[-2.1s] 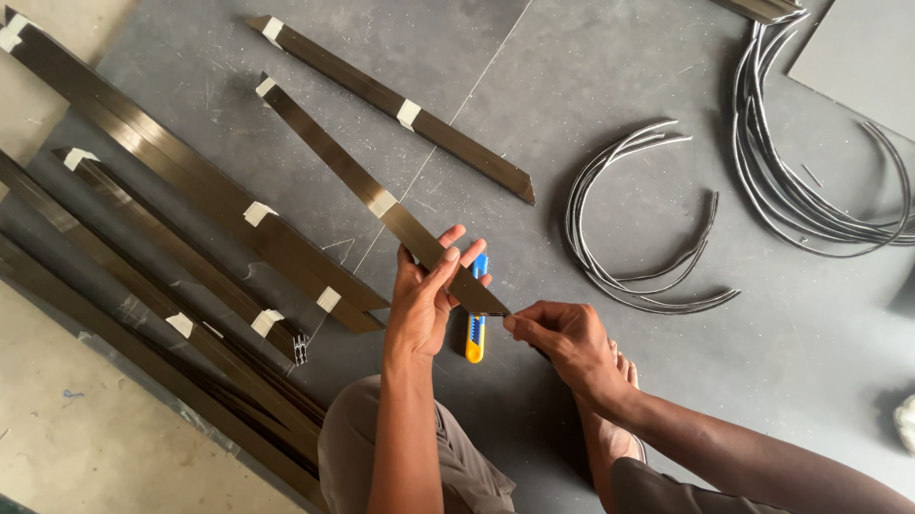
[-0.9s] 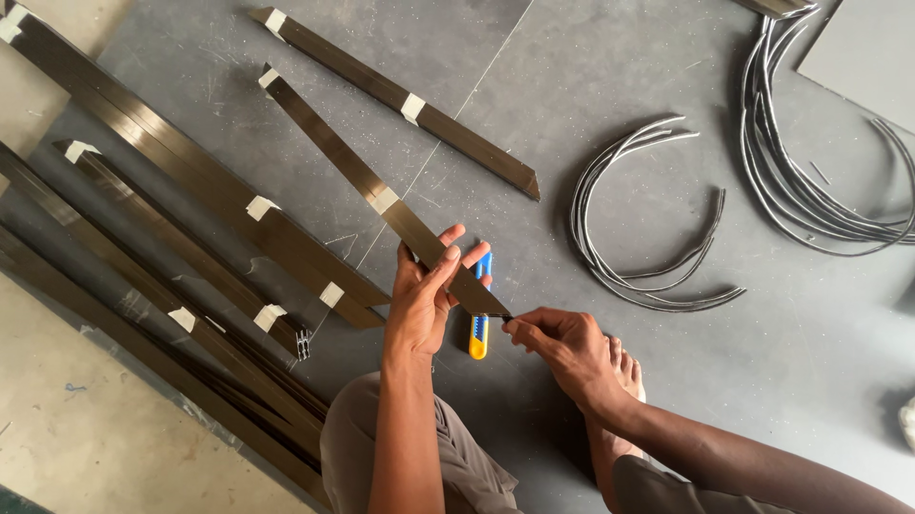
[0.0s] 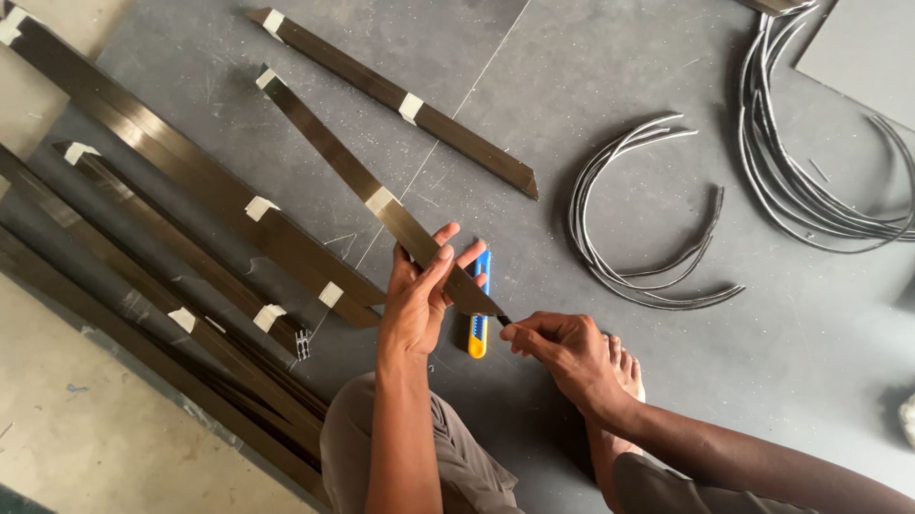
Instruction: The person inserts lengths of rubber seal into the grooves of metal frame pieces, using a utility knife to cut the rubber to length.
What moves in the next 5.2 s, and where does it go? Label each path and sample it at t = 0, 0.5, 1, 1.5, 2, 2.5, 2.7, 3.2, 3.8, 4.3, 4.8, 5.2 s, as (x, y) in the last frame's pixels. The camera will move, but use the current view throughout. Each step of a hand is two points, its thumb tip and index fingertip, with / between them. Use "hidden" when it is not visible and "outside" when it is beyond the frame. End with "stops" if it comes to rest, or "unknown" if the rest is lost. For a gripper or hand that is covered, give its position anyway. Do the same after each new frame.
taped bundle of bronze metal frame pieces: (380, 203) (381, 200) (383, 202) (380, 201) (379, 202) (378, 203) (381, 204) (368, 216) (354, 250) (402, 294) (403, 299) (404, 303)
black rubber seal strip: (506, 323) (509, 317) (508, 320) (509, 320) (533, 357) (532, 358) (534, 358) (523, 367) (485, 429) (554, 450) (546, 453) (542, 457)
left hand: (445, 249)/(421, 219) (450, 249)/(427, 224) (448, 249)/(424, 223) (450, 248)/(427, 225) (443, 249)/(420, 220) (442, 249)/(420, 225) (447, 251)/(426, 227) (428, 264)/(409, 235) (361, 285)/(398, 308) (401, 348)/(447, 372) (402, 351)/(444, 379) (410, 353)/(443, 377)
right hand: (509, 331)/(506, 339) (502, 322)/(503, 335) (508, 324)/(504, 330) (507, 324)/(508, 333) (507, 331)/(504, 340) (507, 329)/(501, 338) (508, 327)/(502, 333) (513, 327)/(505, 332) (525, 348)/(529, 340) (465, 318)/(452, 307) (429, 334)/(426, 325) (438, 306)/(427, 302)

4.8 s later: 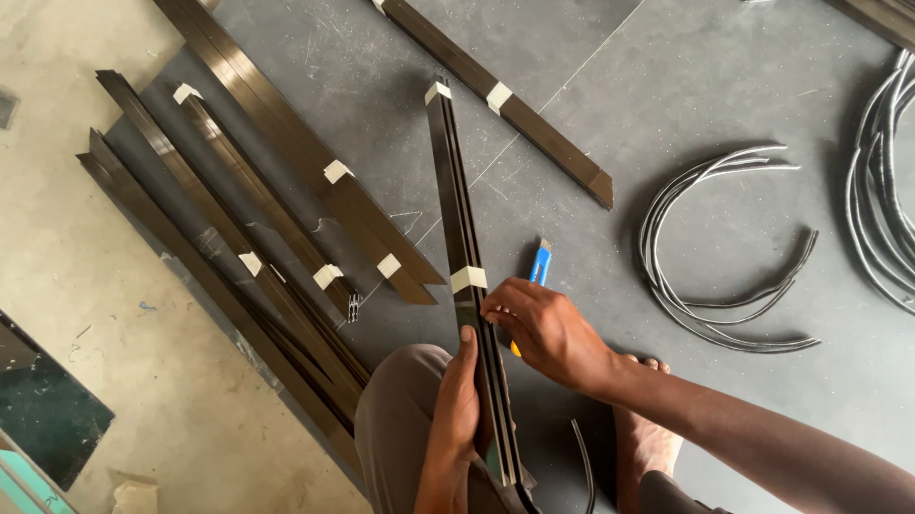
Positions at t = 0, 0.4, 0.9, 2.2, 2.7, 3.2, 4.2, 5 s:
taped bundle of bronze metal frame pieces: (469, 280) (469, 283) (470, 282) (487, 302) (488, 304) (487, 304) (488, 306) (490, 311)
black rubber seal strip: (586, 464) (580, 466) (572, 474) (484, 240) stops
left hand: (460, 330)/(495, 365) (466, 333)/(493, 362) (467, 333)/(493, 368) (487, 374)/(507, 377) (487, 380)/(508, 379) (486, 381)/(504, 378) (493, 380)/(507, 382) (488, 383)/(509, 388)
right hand: (490, 320)/(488, 310) (504, 294)/(493, 288) (485, 244)/(481, 241) (477, 140)/(473, 139) (479, 173)/(475, 172) (473, 187)/(473, 185) (470, 134)/(470, 133) (474, 115)/(471, 115)

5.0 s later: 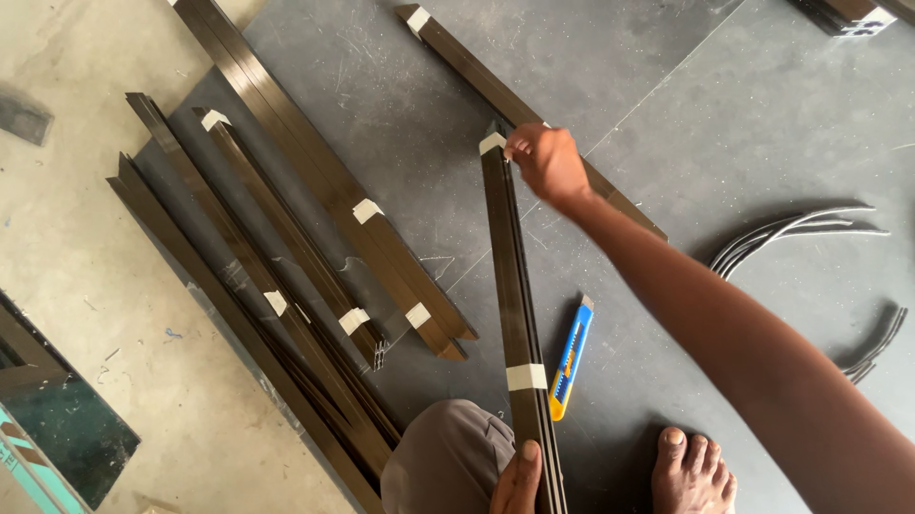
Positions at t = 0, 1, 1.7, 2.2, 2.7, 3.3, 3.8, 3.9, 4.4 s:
taped bundle of bronze metal frame pieces: (523, 356) (518, 351) (525, 365) (518, 376) (515, 374) (518, 373) (521, 362) stops
black rubber seal strip: (525, 286) (522, 293) (533, 316) (525, 322) (520, 323) (522, 314) hidden hidden hidden
left hand: (518, 440)/(540, 441) (516, 443)/(541, 444) (523, 450)/(545, 449) (515, 450)/(550, 470) (504, 443)/(547, 475) (508, 443)/(546, 472) (510, 439)/(550, 461) (511, 436)/(554, 459) (533, 408)/(558, 435)
right hand: (516, 147)/(513, 147) (512, 190)/(511, 191) (520, 185)/(516, 178) (515, 194)/(510, 191) (511, 197)/(507, 188) (520, 191)/(515, 186) (579, 234)/(586, 233) (610, 268)/(616, 265) (717, 436)/(720, 420)

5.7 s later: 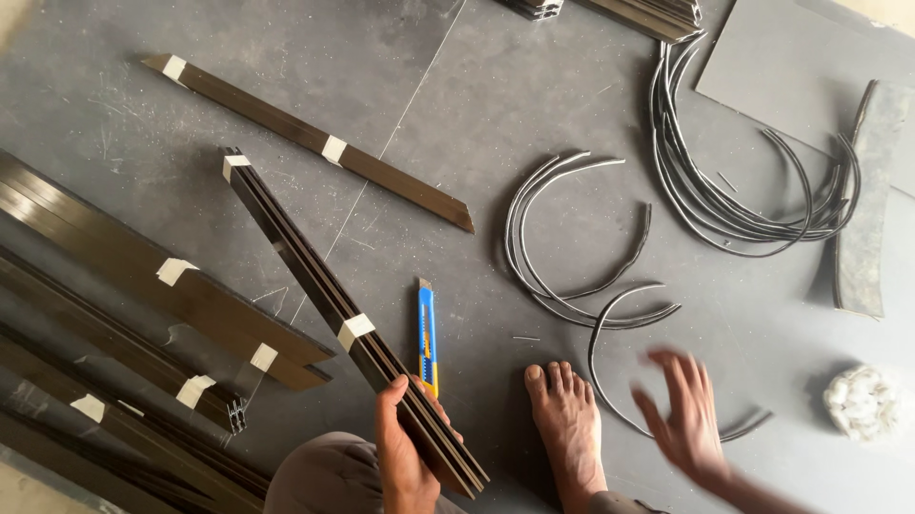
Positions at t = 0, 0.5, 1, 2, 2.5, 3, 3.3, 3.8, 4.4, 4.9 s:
taped bundle of bronze metal frame pieces: (355, 328) (347, 317) (353, 313) (326, 316) (337, 310) (340, 312) (346, 309) (351, 306) (349, 302) (313, 245)
black rubber seal strip: (596, 383) (617, 386) (652, 445) (540, 477) (534, 465) (526, 445) (522, 442) (522, 435) (526, 438) (542, 434)
left hand: (399, 377)/(419, 384) (390, 366)/(410, 375) (394, 355)/(414, 368) (359, 366)/(398, 360) (373, 361)/(391, 350) (390, 364)/(392, 341) (402, 360)/(397, 339) (410, 361)/(404, 338) (418, 351)/(407, 325) (385, 298)/(369, 273)
right hand: (633, 388)/(644, 357) (627, 285)/(628, 291) (605, 348)/(589, 354) (486, 447)/(490, 455) (486, 437)/(489, 439) (489, 420)/(492, 423) (488, 421)/(490, 423) (488, 415)/(488, 415) (487, 417)/(490, 416) (502, 391)/(500, 405)

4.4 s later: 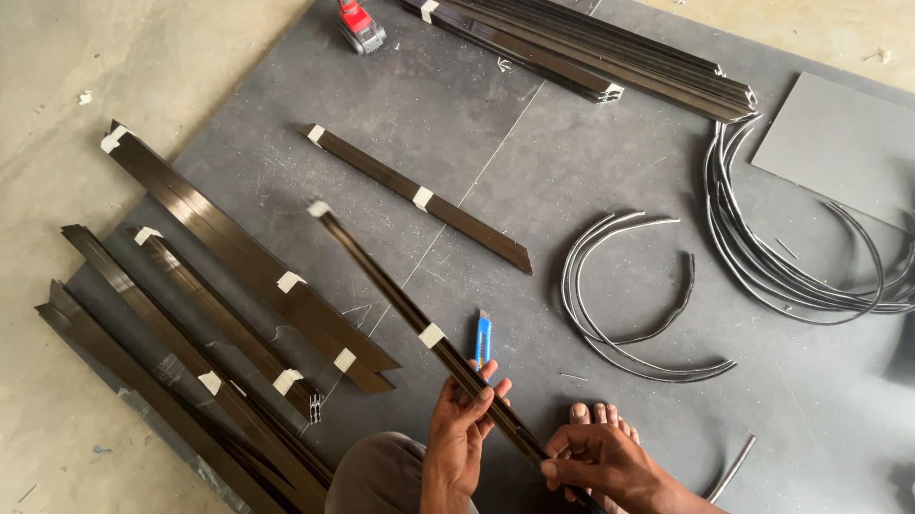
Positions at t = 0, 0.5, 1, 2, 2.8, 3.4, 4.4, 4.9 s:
taped bundle of bronze metal frame pieces: (432, 337) (411, 286) (409, 298) (412, 301) (418, 300) (421, 300) (427, 301) (429, 301)
black rubber seal strip: (583, 498) (600, 494) (604, 498) (610, 506) (608, 507) (604, 507) outside outside
left hand: (486, 387)/(478, 367) (462, 337)/(450, 317) (457, 344)/(453, 323) (458, 352)/(457, 322) (464, 353)/(463, 322) (467, 352)/(467, 325) stops
right hand: (545, 465)/(549, 468) (561, 439)/(559, 456) (553, 429)/(545, 448) (543, 415)/(537, 441) (534, 407)/(536, 428) (538, 410)/(537, 432) (547, 410)/(538, 422) (575, 428)/(591, 416)

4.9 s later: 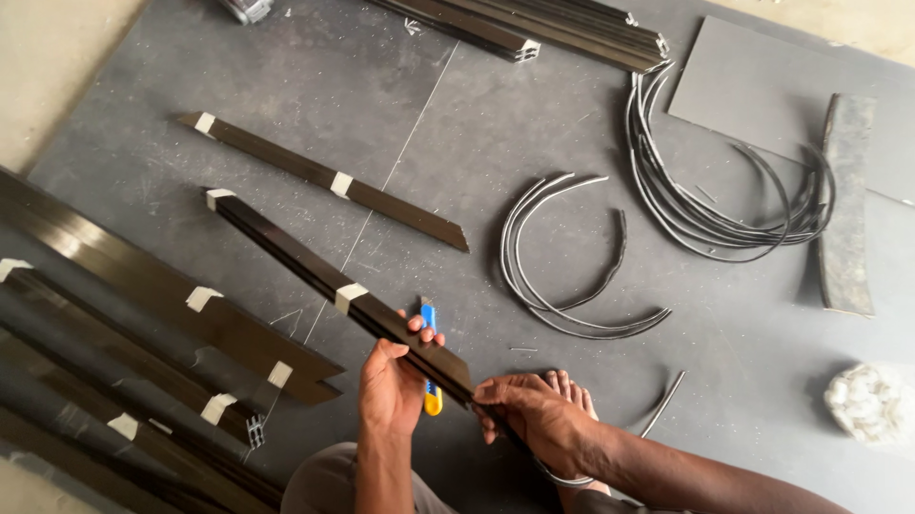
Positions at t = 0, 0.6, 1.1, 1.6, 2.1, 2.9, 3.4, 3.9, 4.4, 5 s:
black rubber seal strip: (555, 478) (554, 469) (550, 473) (547, 470) (545, 471) (544, 471) (540, 474) (542, 471) (544, 468) (539, 460)
right hand: (522, 393)/(535, 378) (523, 393)/(535, 381) (508, 385)/(499, 396) (498, 386)/(492, 400) (496, 379)/(486, 390) (496, 389)/(491, 405) (497, 389)/(490, 405) (504, 385)/(499, 398) (497, 388)/(495, 408) (498, 385)/(491, 401)

